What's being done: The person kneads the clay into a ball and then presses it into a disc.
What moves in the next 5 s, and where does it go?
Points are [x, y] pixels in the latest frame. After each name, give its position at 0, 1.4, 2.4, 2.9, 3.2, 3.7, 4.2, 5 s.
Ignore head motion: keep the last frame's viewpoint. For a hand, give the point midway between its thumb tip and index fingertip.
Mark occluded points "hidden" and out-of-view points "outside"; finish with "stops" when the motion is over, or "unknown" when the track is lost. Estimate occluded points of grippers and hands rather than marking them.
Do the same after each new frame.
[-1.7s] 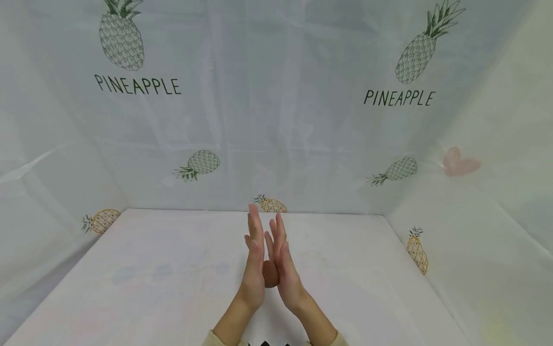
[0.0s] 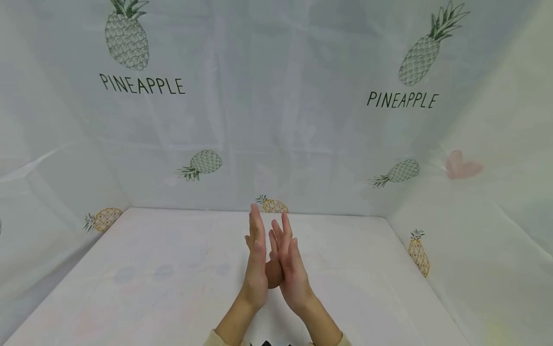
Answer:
brown clay ball: [274, 274] [273, 275] [283, 276] [291, 277] [290, 277] [275, 275] [279, 276] [290, 278]
left hand: [255, 225] [252, 223] [268, 229] [279, 236] [274, 236] [254, 225] [260, 227] [274, 236]
right hand: [291, 227] [287, 227] [300, 225] [313, 219] [311, 219] [293, 227] [300, 226] [310, 220]

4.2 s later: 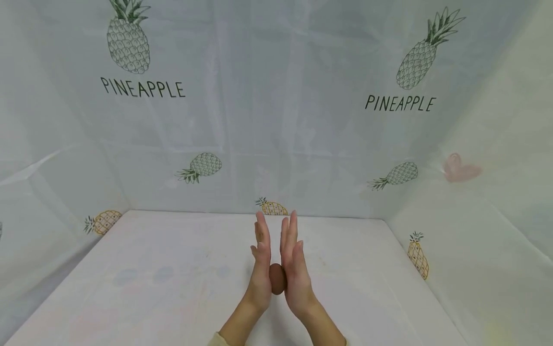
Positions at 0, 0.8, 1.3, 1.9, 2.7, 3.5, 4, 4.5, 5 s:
brown clay ball: [277, 279] [289, 280] [273, 281] [276, 280] [289, 281] [268, 280] [283, 281] [280, 281] [269, 282]
left hand: [259, 230] [273, 238] [252, 228] [253, 228] [271, 237] [240, 223] [262, 233] [256, 231] [241, 224]
right hand: [299, 228] [309, 222] [286, 233] [295, 231] [311, 223] [289, 231] [303, 226] [296, 226] [286, 233]

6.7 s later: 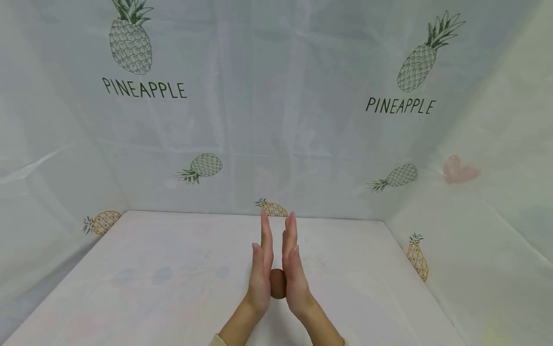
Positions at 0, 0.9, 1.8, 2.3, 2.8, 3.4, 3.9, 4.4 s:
left hand: [259, 229] [262, 234] [274, 238] [271, 238] [245, 225] [258, 232] [266, 236] [253, 230]
right hand: [296, 231] [295, 228] [310, 224] [303, 226] [280, 235] [293, 231] [305, 227] [293, 233]

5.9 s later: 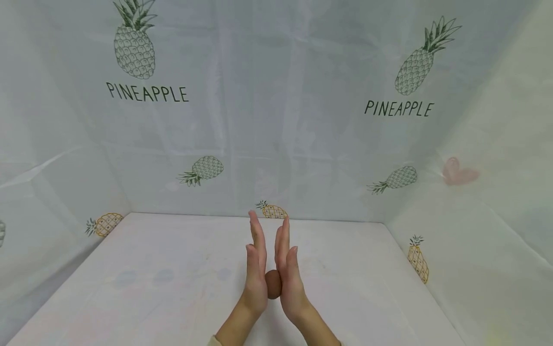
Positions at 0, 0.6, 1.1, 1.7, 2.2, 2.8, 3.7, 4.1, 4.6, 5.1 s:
brown clay ball: [273, 284] [281, 283] [293, 284] [274, 285] [274, 283] [286, 284] [260, 283] [277, 284] [291, 283] [273, 283]
left hand: [249, 229] [261, 235] [274, 241] [252, 229] [252, 230] [268, 238] [232, 223] [256, 231] [274, 240] [251, 230]
right hand: [292, 235] [303, 230] [317, 223] [291, 233] [293, 234] [307, 227] [279, 239] [297, 232] [315, 224] [287, 236]

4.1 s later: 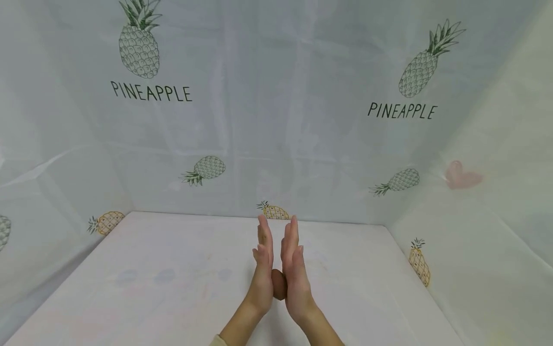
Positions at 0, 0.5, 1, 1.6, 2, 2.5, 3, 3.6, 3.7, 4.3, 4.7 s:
brown clay ball: [279, 284] [292, 284] [274, 284] [275, 283] [291, 283] [296, 284] [276, 285] [276, 285] [281, 286] [284, 287] [269, 287]
left hand: [258, 232] [277, 240] [253, 230] [256, 229] [276, 241] [284, 245] [256, 232] [259, 232] [269, 236] [265, 237] [243, 227]
right hand: [300, 233] [318, 226] [290, 237] [296, 235] [316, 227] [318, 225] [288, 235] [295, 235] [300, 233] [303, 231] [285, 240]

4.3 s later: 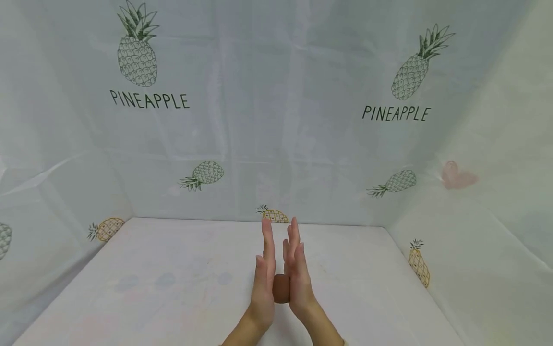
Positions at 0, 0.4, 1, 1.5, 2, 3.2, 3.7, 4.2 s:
brown clay ball: [281, 288] [266, 289] [284, 290] [293, 290] [278, 290] [283, 288] [295, 290] [284, 291]
left hand: [261, 239] [240, 230] [267, 240] [280, 250] [261, 239] [271, 241] [283, 249] [270, 243]
right hand: [299, 233] [282, 242] [306, 233] [316, 228] [291, 237] [302, 233] [318, 227] [296, 233]

